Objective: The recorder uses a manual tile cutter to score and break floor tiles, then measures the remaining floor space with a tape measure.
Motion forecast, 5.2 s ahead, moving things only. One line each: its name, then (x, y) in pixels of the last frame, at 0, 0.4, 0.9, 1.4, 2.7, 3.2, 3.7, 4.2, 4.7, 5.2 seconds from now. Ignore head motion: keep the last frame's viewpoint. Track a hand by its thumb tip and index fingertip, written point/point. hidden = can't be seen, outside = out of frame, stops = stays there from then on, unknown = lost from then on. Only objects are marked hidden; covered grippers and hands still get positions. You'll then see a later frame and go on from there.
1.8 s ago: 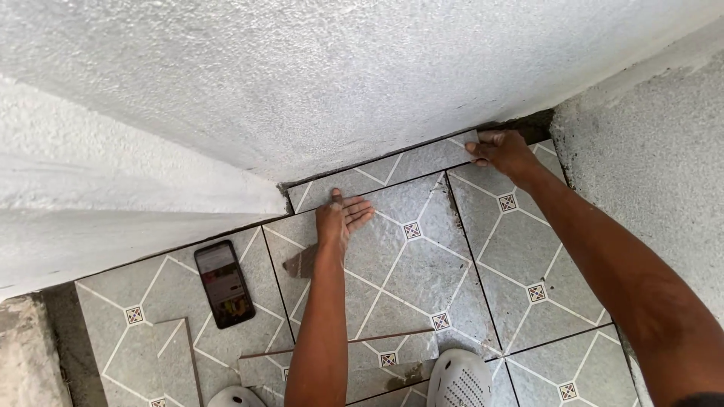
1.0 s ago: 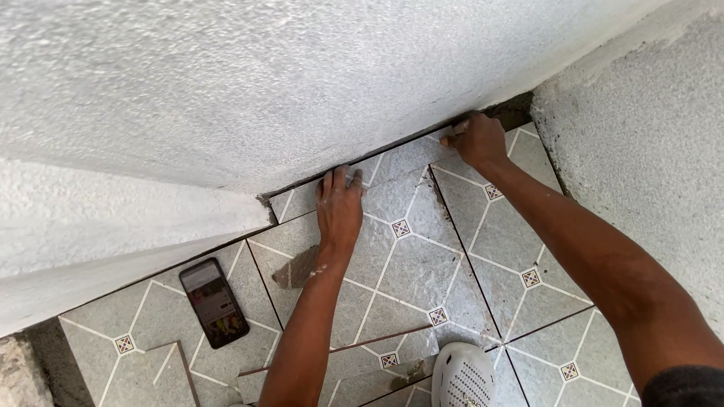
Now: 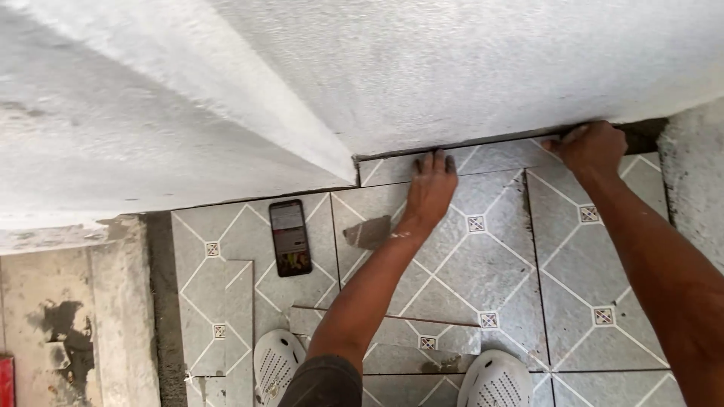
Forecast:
left hand: (442, 174)/(446, 157) (443, 174)/(445, 155) (442, 184)/(442, 184) (424, 168)/(438, 172) (429, 173)/(444, 182) (450, 182)/(449, 159) (443, 179)/(443, 163) (433, 187)/(438, 173) (443, 309)/(456, 303) (419, 371)/(421, 354)
right hand: (540, 142)/(572, 148) (544, 145)/(571, 153) (554, 139)/(581, 144) (564, 138)/(570, 140) (564, 139)/(584, 137) (543, 146)/(570, 157) (536, 155)/(567, 156) (546, 167)/(553, 165) (489, 300)/(480, 285) (480, 318)/(477, 305)

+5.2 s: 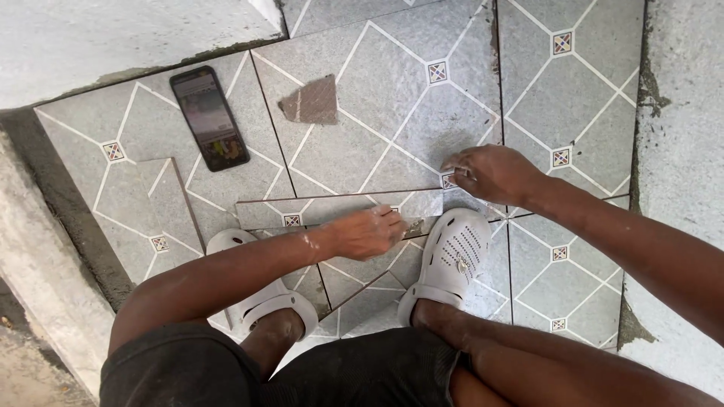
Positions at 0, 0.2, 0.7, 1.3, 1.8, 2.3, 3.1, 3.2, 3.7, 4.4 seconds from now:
long narrow grey tile strip with white lines: (345, 9) (345, 9) outside outside outside outside outside outside outside (538, 37)
left hand: (390, 246)/(390, 231) (398, 246)/(393, 235) (485, 18)/outside outside outside (414, 14)/(420, 11) (365, 69)/(358, 77) (370, 71)/(364, 80) (392, 73)/(383, 77) (364, 55)/(372, 58)
right hand: (450, 183)/(445, 171) (456, 173)/(453, 163) (475, 164)/(468, 153) (448, 189)/(441, 174) (445, 194)/(440, 180) (525, 95)/(519, 89) outside outside outside outside/(701, 13)

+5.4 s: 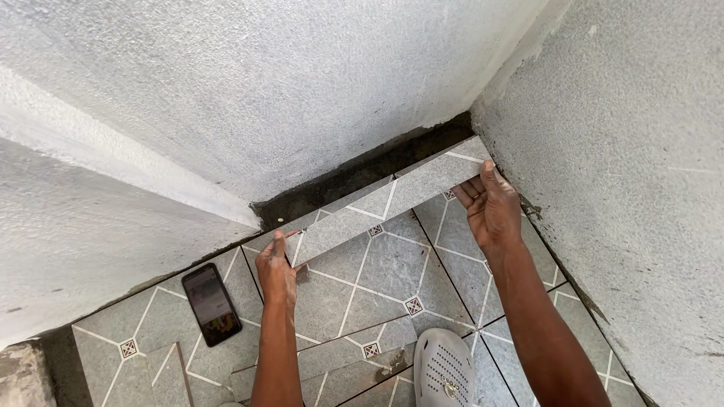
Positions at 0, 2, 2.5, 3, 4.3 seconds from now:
long narrow grey tile strip with white lines: (387, 201) hidden hidden hidden (410, 294)
left hand: (281, 234)/(292, 234) outside unknown

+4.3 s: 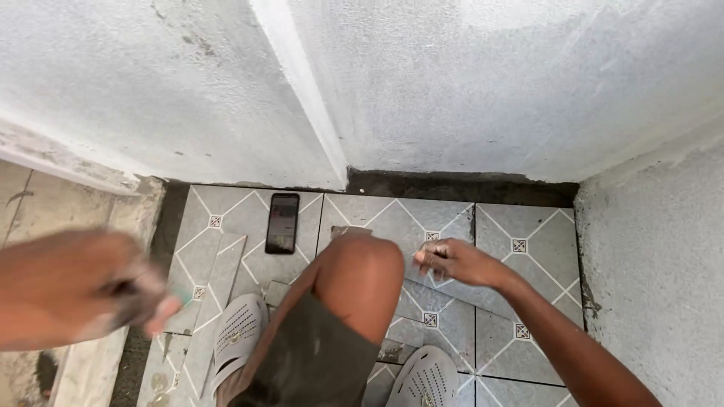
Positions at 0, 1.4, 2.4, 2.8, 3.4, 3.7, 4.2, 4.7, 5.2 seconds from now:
green tape measure with white blade: (172, 301) (512, 272) (537, 201) (537, 200) (536, 202) stops
left hand: (151, 305)/(131, 323) (381, 221)/(384, 214) (347, 197)/(339, 196) (347, 199)/(342, 196) (443, 195)/(445, 185) (449, 195)/(448, 191) stops
right hand: (420, 252)/(419, 267) (503, 278)/(510, 280) (540, 210)/(541, 215) (529, 207)/(530, 207) (525, 205)/(525, 203) (522, 205)/(524, 201) stops

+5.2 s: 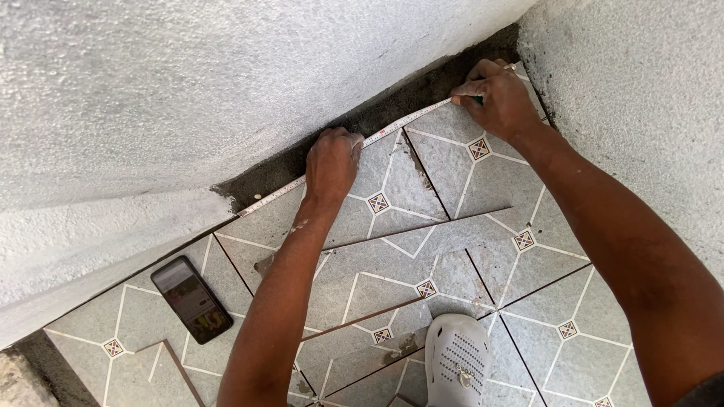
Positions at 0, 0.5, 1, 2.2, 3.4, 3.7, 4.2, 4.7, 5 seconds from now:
green tape measure with white blade: (473, 97) (472, 96) (471, 96) (471, 97) (473, 100) (473, 97) (474, 97) (506, 138) (528, 181)
left hand: (360, 145)/(359, 140) (360, 146)/(358, 143) (362, 146)/(358, 139) (365, 146)/(363, 146) (365, 145)/(359, 149) (367, 144)/(361, 144) (368, 144)/(364, 144) (376, 159)/(376, 160) (436, 222)/(438, 217)
right hand: (456, 105)/(453, 94) (456, 104)/(452, 94) (456, 103)/(453, 93) (455, 102)/(453, 93) (456, 103)/(455, 94) (456, 101)/(454, 93) (456, 102)/(455, 94) (481, 147)/(487, 145) (500, 195)/(508, 193)

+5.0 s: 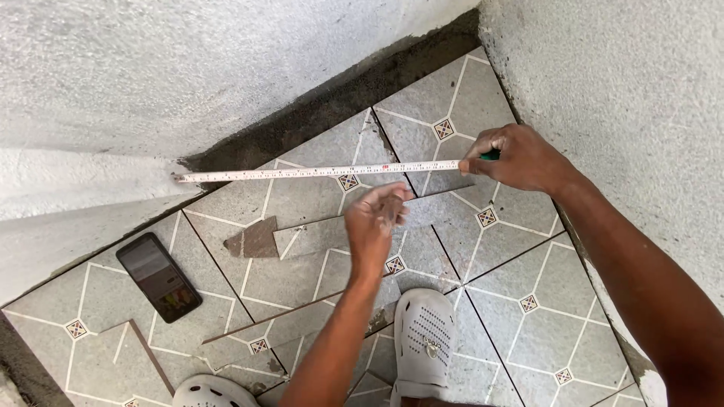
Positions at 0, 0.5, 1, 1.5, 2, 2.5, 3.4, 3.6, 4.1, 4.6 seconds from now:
long narrow grey tile strip with white lines: (368, 225) (368, 225) (368, 225) (368, 225) (380, 226) (325, 317) (329, 318) (328, 316) (332, 311) (336, 313)
green tape measure with white blade: (486, 157) (495, 187) (492, 235) (439, 271) (195, 355) (206, 404) (208, 399) stops
left hand: (401, 195)/(403, 192) (421, 198)/(419, 190) (424, 217)/(424, 210) (441, 256)/(443, 249) (219, 344)/(223, 333) (223, 394)/(225, 383) (226, 392)/(229, 381) stops
right hand: (460, 170)/(469, 170) (467, 196)/(474, 198) (464, 232)/(470, 232) (450, 261)/(441, 240) (345, 259)/(335, 225) (303, 360)/(289, 324) (390, 306)/(384, 264) (393, 302)/(390, 256) (394, 300)/(404, 241) (403, 292)/(413, 246)

